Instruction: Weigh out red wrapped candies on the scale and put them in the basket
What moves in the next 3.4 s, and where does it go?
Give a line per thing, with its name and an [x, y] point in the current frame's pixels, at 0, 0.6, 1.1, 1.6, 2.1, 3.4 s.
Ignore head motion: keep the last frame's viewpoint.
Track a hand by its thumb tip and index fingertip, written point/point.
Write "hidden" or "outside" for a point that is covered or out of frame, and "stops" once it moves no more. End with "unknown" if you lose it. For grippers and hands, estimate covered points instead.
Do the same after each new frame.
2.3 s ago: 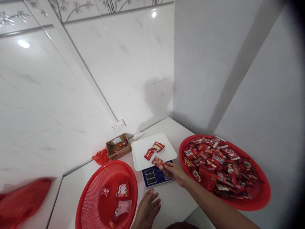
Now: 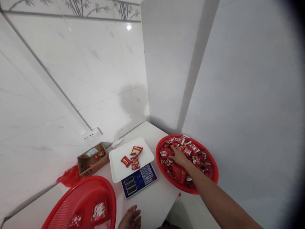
small bright red candy packet: [171, 153] [170, 161] [146, 196] [140, 158] stops
dark red candy packet: hidden [163, 172] [144, 216] [138, 210] [148, 208] [153, 208]
left hand: [134, 206]/[133, 204] [146, 194]/[146, 188] [144, 200]/[144, 197] [141, 208]/[140, 205] [152, 212]/[150, 206] [156, 208]/[153, 204]
right hand: [171, 155]/[171, 147] [166, 163]/[167, 165] [150, 199]/[145, 190] [143, 183]/[141, 177] [149, 206]/[147, 206] [152, 205]/[154, 211]

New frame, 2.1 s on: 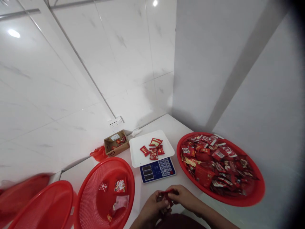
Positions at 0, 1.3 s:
right hand: [167, 196]/[165, 196] [170, 197]/[172, 202]

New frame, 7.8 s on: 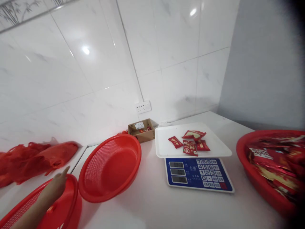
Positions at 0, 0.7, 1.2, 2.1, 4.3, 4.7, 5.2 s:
red plastic mesh basket: [111, 167] [117, 170] [124, 173] [115, 168] stops
red patterned candy packet: [190, 148] [190, 148] [190, 148] [182, 144] hidden hidden hidden

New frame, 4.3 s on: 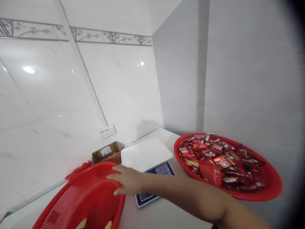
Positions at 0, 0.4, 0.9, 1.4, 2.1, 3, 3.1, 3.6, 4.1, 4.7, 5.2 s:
large red packet with gold print: [211, 174] [211, 174] [211, 170] [192, 148] [151, 214] [148, 212] [151, 215] [157, 217] [160, 210] [143, 158] [143, 158]
dark red candy with white label: hidden hidden hidden hidden hidden hidden hidden hidden hidden [156, 210] [164, 220]

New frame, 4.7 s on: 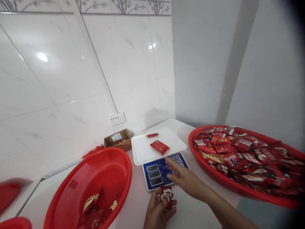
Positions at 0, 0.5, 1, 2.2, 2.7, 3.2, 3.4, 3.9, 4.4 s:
large red packet with gold print: [160, 147] [160, 147] [160, 147] [160, 147] [148, 143] [152, 193] [162, 198] [170, 203] [174, 207]
dark red candy with white label: [166, 197] [176, 207] [177, 209] [148, 146] [149, 137] [152, 187] [157, 194] [163, 205] [167, 209]
left hand: [168, 198]/[164, 191] [178, 207]/[172, 208] [176, 204]/[172, 207] unknown
right hand: [166, 174]/[164, 158] [178, 206]/[178, 208] [178, 205]/[181, 208] [149, 149]/[149, 144] [150, 139]/[150, 136] [156, 186]/[152, 179] [168, 206]/[159, 195] [186, 189]/[183, 174] [186, 183]/[183, 170]

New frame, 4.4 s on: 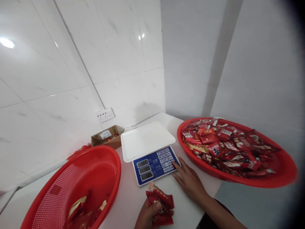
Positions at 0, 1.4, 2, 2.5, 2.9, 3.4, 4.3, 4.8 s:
large red packet with gold print: [161, 207] [161, 201] [161, 200] [161, 205] [162, 204] [155, 204] [157, 211] [159, 206]
left hand: [159, 203]/[161, 193] [161, 205]/[166, 200] [161, 205]/[164, 195] [162, 206]/[166, 199] [162, 205]/[162, 189] stops
right hand: [175, 174]/[172, 162] [176, 174]/[175, 160] [175, 173]/[173, 162] [175, 174]/[175, 161] [175, 173]/[175, 161] [165, 191]/[159, 190] [176, 162]/[175, 155] [173, 160]/[168, 152]

